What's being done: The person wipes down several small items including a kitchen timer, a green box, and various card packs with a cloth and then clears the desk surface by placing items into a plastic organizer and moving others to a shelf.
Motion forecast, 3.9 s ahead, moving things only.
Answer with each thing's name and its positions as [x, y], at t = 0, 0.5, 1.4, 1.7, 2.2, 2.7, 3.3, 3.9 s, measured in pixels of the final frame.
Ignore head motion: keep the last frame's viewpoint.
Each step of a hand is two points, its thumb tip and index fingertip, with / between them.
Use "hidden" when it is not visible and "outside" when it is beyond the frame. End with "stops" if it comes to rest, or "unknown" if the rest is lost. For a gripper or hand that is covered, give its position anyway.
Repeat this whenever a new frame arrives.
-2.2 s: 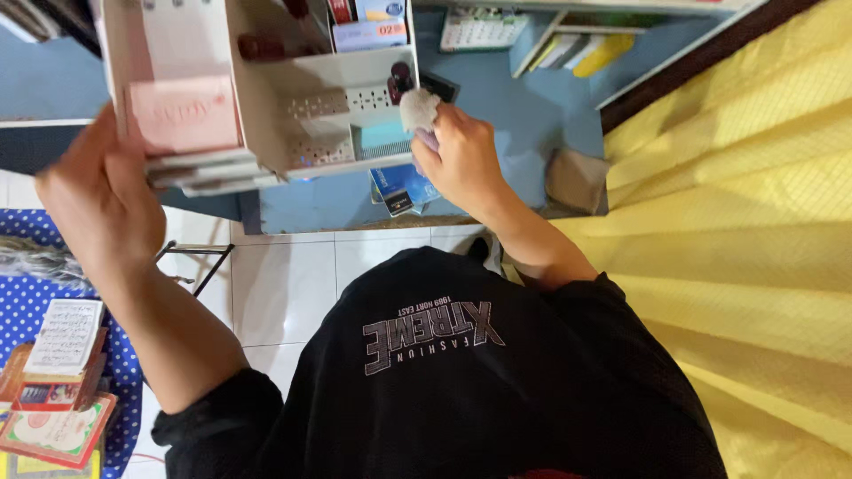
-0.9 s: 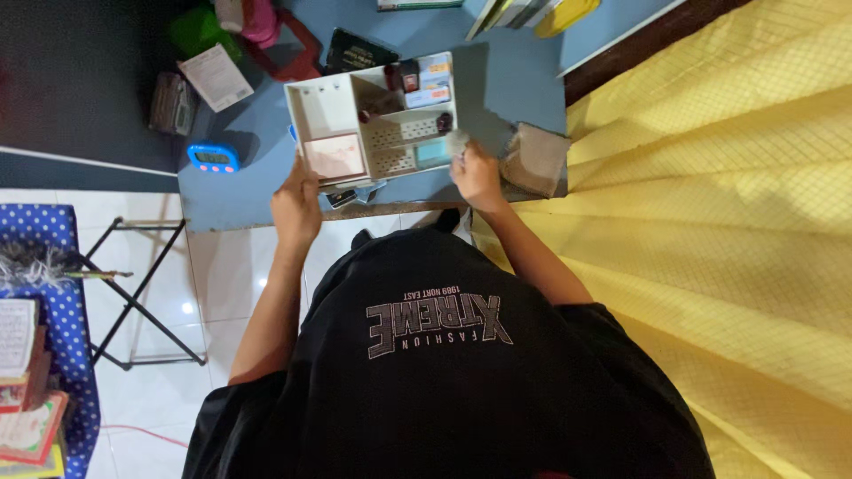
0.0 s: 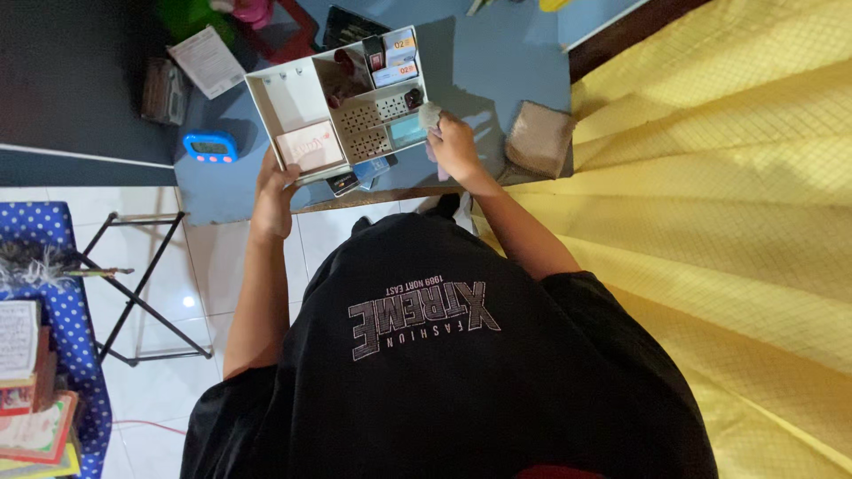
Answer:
white plastic organizer: [339, 104] [330, 121] [216, 185] [209, 188] [192, 253] [163, 271] [198, 221] [209, 236]
gray-purple cloth: [430, 120] [433, 124] [337, 135] [403, 121] [157, 124] [203, 114] [306, 67] hidden
stack of blue notepads and cards: [362, 174] [365, 139] [367, 103] [435, 94] [422, 109] stops
black booklet: [353, 27] [353, 27] [371, 40] [428, 31] [464, 57] stops
kitchen timer box: [208, 61] [208, 61] [208, 61] [208, 61] [208, 61] [252, 69] [332, 69] [394, 68]
left hand: [291, 174]/[286, 136] [288, 208]/[272, 157] [221, 293]/[188, 253] [212, 295]/[185, 252] [212, 350]/[180, 316] [186, 363]/[163, 332] [202, 319]/[177, 285] [221, 331]/[194, 303]
right hand: [429, 130]/[436, 125] [433, 134]/[435, 125] [327, 150]/[316, 118] [400, 130]/[395, 98] [175, 110]/[134, 108] [206, 110]/[221, 101] [302, 57]/[293, 39] [186, 29]/[190, 5]

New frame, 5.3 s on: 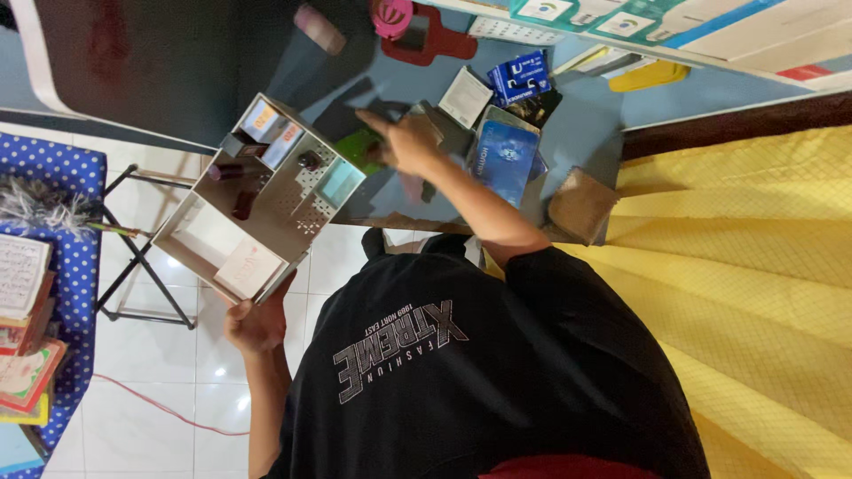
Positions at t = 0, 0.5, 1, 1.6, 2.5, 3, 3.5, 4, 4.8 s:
white plastic organizer: [260, 197] [261, 193] [296, 176] [286, 178] [278, 145] [304, 54] [294, 42] [294, 28] [283, 32]
gray-purple cloth: [410, 176] [401, 182] [404, 218] [453, 152] [417, 129] [448, 150] [422, 142] [453, 156] [425, 118]
green box: [359, 149] [365, 162] [420, 153] [515, 138] stops
pale pink bottle: [319, 28] [319, 28] [319, 28] [319, 28] [402, 74] [399, 120] [399, 120] [427, 108] [499, 62]
left hand: [244, 304]/[225, 253] [246, 298]/[226, 249] [267, 283]/[245, 231] [260, 285]/[237, 234] [244, 247]/[220, 201] [216, 99]/[241, 70] [203, 67]/[220, 54] [196, 48]/[206, 27] [347, 88]/[319, 89]
right hand: [371, 162]/[366, 115] [366, 164]/[375, 123] [360, 192]/[375, 167] [422, 118]/[437, 64] [407, 77]/[407, 50] [416, 107]/[413, 69] [391, 105]/[387, 72] [425, 112]/[427, 72] [411, 60]/[414, 24]

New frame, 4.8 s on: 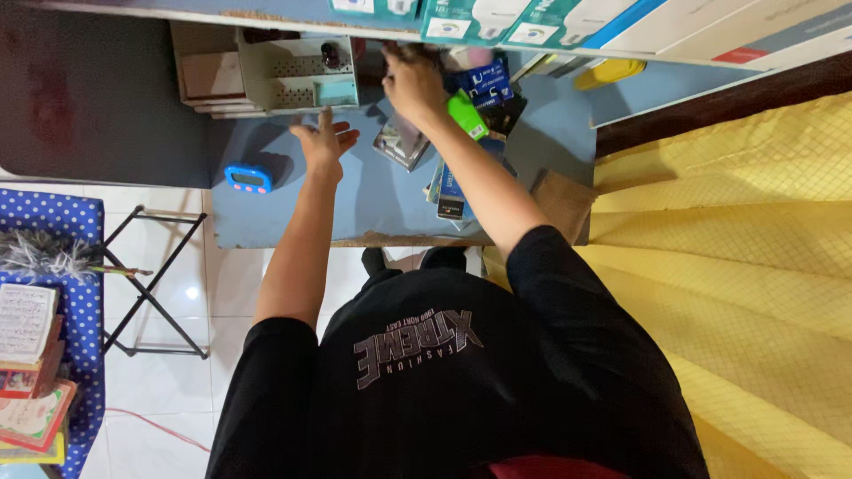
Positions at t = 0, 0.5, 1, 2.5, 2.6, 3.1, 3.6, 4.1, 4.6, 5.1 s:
white plastic organizer: [266, 67] [267, 79] [260, 75] [289, 92] stops
gray-purple cloth: [406, 130] [395, 119] [418, 127] [406, 188] [408, 189] [414, 193] [437, 182] [468, 195] [397, 167] [384, 213]
round bright pink case: hidden hidden [376, 106] [375, 151] [376, 151] [382, 150] [389, 151] [400, 147] [390, 176] [373, 227]
red hand mirror: [375, 73] [373, 71] [371, 69] [402, 126] stops
left hand: [330, 111]/[306, 115] [317, 109]/[307, 116] [311, 107]/[302, 107] [281, 37]/[273, 17] [281, 36]/[274, 19] [279, 38]/[275, 27] [371, 130]/[372, 121] [403, 158]/[392, 126] [409, 174]/[412, 151] [342, 194]/[386, 158]
right hand: [386, 78]/[385, 45] [377, 69]/[373, 47] [386, 86]/[393, 69] [372, 149]/[373, 131] [374, 149]/[375, 132] [381, 153]/[384, 137] [423, 132]/[429, 121] [458, 148]/[465, 136] [408, 186]/[400, 161] [394, 217]/[392, 174]

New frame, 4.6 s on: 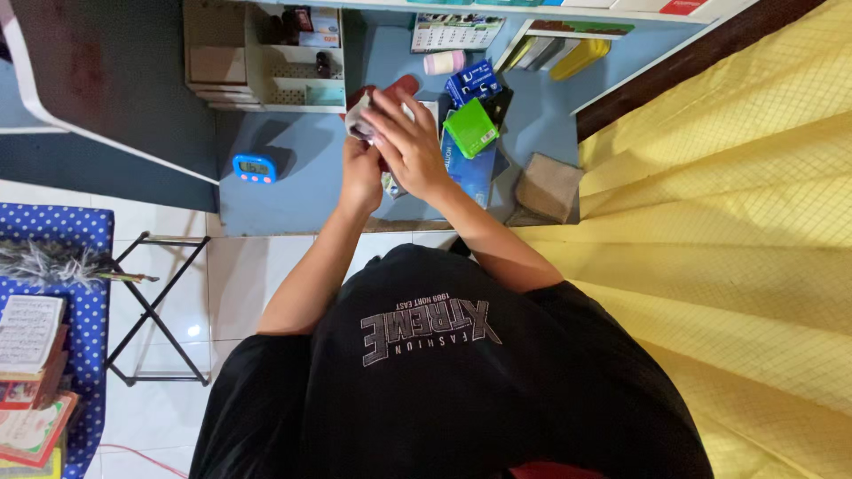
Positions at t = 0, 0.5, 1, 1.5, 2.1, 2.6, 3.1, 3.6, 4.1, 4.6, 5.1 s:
gray-purple cloth: [366, 120] [357, 160] [379, 133] [412, 136] [393, 147] [430, 135] [440, 141] [451, 135] [466, 131] [399, 129] [408, 119]
kitchen timer box: [393, 185] [393, 185] [393, 185] [393, 185] [393, 185] [393, 185] [393, 185] [393, 185] [402, 168] [390, 169] [395, 174]
round bright pink case: [366, 148] [347, 174] [369, 161] [388, 183] [363, 184] [296, 80] [298, 84] [294, 87] [288, 92] stops
left hand: [382, 139]/[383, 117] [318, 151]/[358, 120] [339, 149]/[355, 119] [382, 166]/[371, 139] [368, 180]/[368, 145] [283, 83]/[292, 55] [292, 85]/[292, 78] [291, 89]/[293, 61] [413, 197]/[407, 151] [384, 152]/[402, 124] [397, 187]/[388, 130]
right hand: [378, 138]/[369, 113] [367, 161]/[362, 123] [379, 166]/[383, 136] [411, 150]/[412, 133] [388, 172]/[394, 147] [421, 152]/[429, 130] [429, 157]/[438, 139] [439, 152]/[449, 135] [454, 146]/[463, 129] [396, 167]/[406, 121] [427, 143]/[412, 120]

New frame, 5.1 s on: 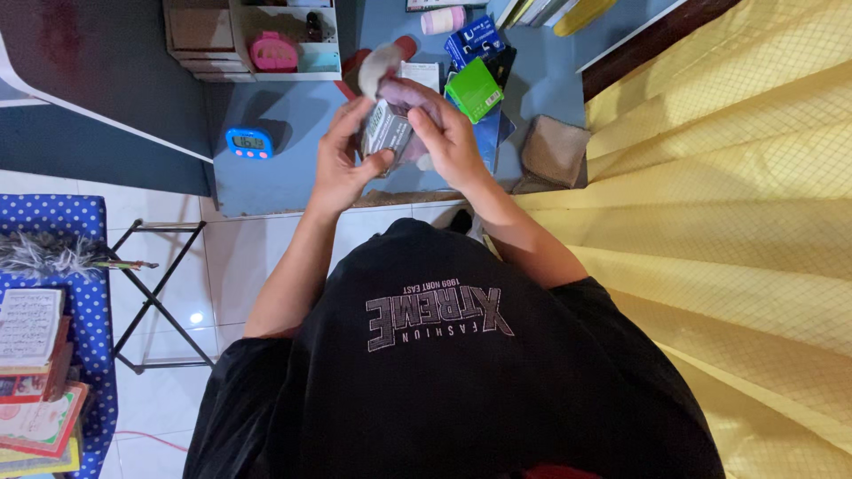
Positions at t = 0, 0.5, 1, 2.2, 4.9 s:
gray-purple cloth: [399, 82] [426, 92] [425, 93] [415, 123] [499, 101]
kitchen timer box: [386, 133] [392, 122] [391, 133] [363, 113] hidden
left hand: [391, 157]/[378, 96] [410, 164]/[354, 84] [389, 169]/[353, 82] [347, 129]/[331, 126] outside
right hand: [421, 108]/[404, 84] [405, 116]/[409, 87] [409, 117]/[420, 101] [401, 113]/[401, 77] [492, 96]/[498, 93]

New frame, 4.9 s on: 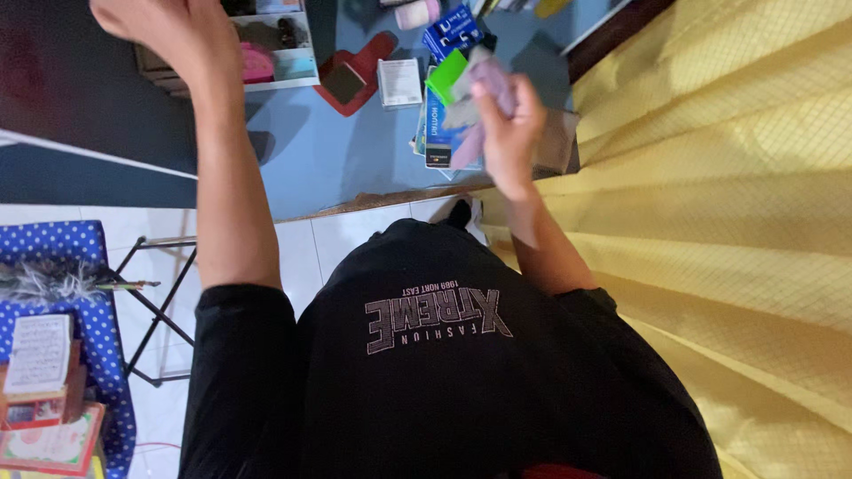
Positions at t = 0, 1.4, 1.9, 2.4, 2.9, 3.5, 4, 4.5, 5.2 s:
gray-purple cloth: [482, 96] [381, 104] [379, 131] [422, 154] [437, 158] [433, 164] [405, 152] [305, 115] [242, 128]
kitchen timer box: [399, 82] [376, 132] [380, 167] [401, 148] [419, 155] [410, 160] [374, 148] [273, 149] [209, 168]
left hand: outside [377, 137]/[376, 85] [343, 146]/[386, 128] [382, 139]/[398, 138] [403, 145]/[415, 140] [388, 152]/[401, 140] [353, 138]/[369, 130] [255, 146]/[277, 140] [216, 160]/[235, 158]
right hand: [475, 91]/[481, 88] [394, 139]/[393, 111] [374, 177]/[380, 133] [422, 123]/[421, 99] [442, 105]/[424, 107] [428, 100]/[410, 108] [392, 89]/[382, 101] [296, 128]/[300, 94] [225, 119]/[224, 104]

